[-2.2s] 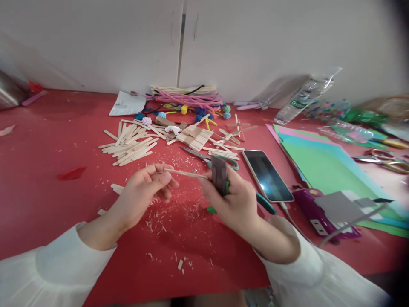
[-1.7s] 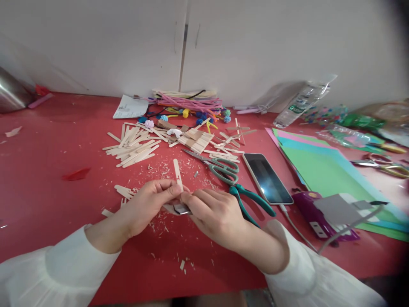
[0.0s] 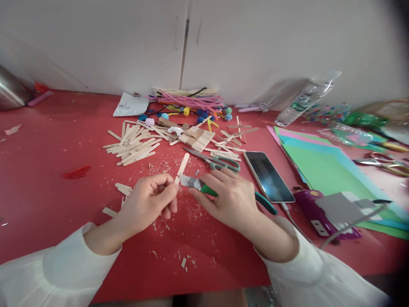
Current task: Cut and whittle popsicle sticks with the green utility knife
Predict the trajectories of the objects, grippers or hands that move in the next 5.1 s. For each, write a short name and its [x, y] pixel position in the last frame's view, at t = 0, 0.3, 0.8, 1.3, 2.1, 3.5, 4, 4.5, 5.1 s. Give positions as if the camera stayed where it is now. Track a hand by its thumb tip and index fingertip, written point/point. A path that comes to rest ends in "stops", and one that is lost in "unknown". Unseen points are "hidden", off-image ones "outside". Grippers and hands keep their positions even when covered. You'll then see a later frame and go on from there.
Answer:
green utility knife: [211, 190] [216, 181] [211, 189] [210, 191] [224, 210] [218, 215] [218, 222] [218, 220] [216, 196]
wooden popsicle stick: [181, 170] [182, 171] [181, 169] [182, 168] [188, 170] [185, 168] [187, 171] [187, 170] [188, 175]
left hand: [180, 186]/[172, 202] [180, 187]/[175, 201] [178, 184]/[170, 200] [174, 183]/[167, 199] [176, 185]/[170, 199] [177, 182]/[169, 199] [175, 184]/[170, 197] [176, 184]/[170, 197] [178, 182]/[179, 190]
right hand: [191, 187]/[204, 188] [194, 181]/[206, 184] [191, 186]/[204, 188] [191, 188]/[203, 192] [198, 177]/[202, 213] [195, 178]/[198, 209] [193, 181]/[196, 214] [193, 181]/[195, 215] [203, 160]/[198, 176]

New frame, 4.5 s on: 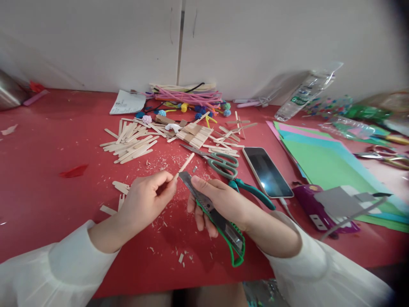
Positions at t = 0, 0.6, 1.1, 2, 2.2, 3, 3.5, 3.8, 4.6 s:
green utility knife: [215, 217] [213, 192] [199, 169] [197, 173] [199, 174] stops
wooden popsicle stick: [183, 167] [185, 172] [179, 151] [180, 153] stops
left hand: [173, 181]/[167, 195] [175, 179]/[176, 187] [179, 155]/[172, 164] [181, 161]/[173, 165] [183, 162]/[174, 168] [181, 163]/[172, 170] [183, 165]/[171, 172] stops
right hand: [190, 178]/[192, 212] [199, 157]/[195, 173] [187, 144]/[185, 147] [182, 156]/[183, 158] [180, 156]/[182, 160] [179, 156]/[183, 162] stops

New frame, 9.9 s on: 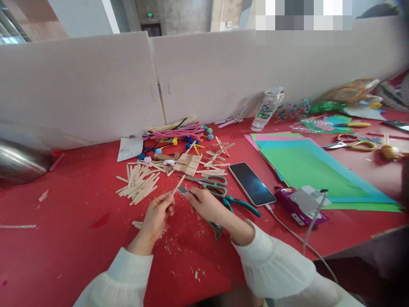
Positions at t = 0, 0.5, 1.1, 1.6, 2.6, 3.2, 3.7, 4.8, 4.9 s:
left hand: [177, 195]/[173, 202] [176, 195]/[173, 200] [177, 195]/[174, 198] [177, 195]/[172, 202] [178, 198]/[174, 202] [177, 195]/[172, 202] [176, 194]/[176, 196] [176, 194]/[177, 193] [176, 194]/[178, 192]

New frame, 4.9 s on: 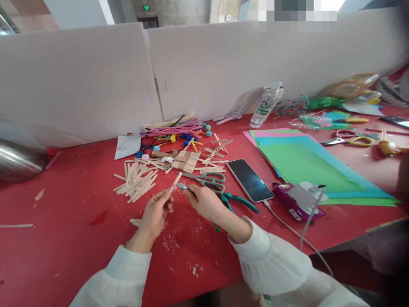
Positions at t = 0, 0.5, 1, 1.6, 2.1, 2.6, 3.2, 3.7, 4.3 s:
green utility knife: [199, 206] [199, 206] [200, 206] [197, 203] [198, 205] [198, 205] [197, 212] [196, 209] [198, 216]
left hand: [173, 191]/[175, 189] [175, 192]/[175, 193] [175, 192]/[176, 191] [180, 198]/[181, 194] [180, 199]/[182, 193] [182, 198]/[183, 205] [173, 192]/[174, 191] stops
right hand: [186, 191]/[188, 199] [184, 193]/[186, 202] [184, 195]/[188, 203] [181, 189]/[185, 192] [181, 191]/[186, 193] [184, 190]/[187, 194] [179, 197]/[184, 200] [181, 200]/[187, 202] [180, 200]/[183, 204]

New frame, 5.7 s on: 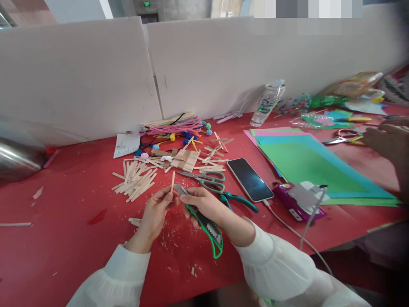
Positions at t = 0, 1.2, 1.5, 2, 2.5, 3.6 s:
green utility knife: [201, 219] [203, 217] [203, 218] [196, 200] [193, 201] [194, 209]
right hand: [179, 198]/[181, 202] [183, 201]/[186, 205] [182, 199]/[184, 204] [185, 194]/[192, 198] [181, 198]/[186, 205] [180, 202]/[190, 207]

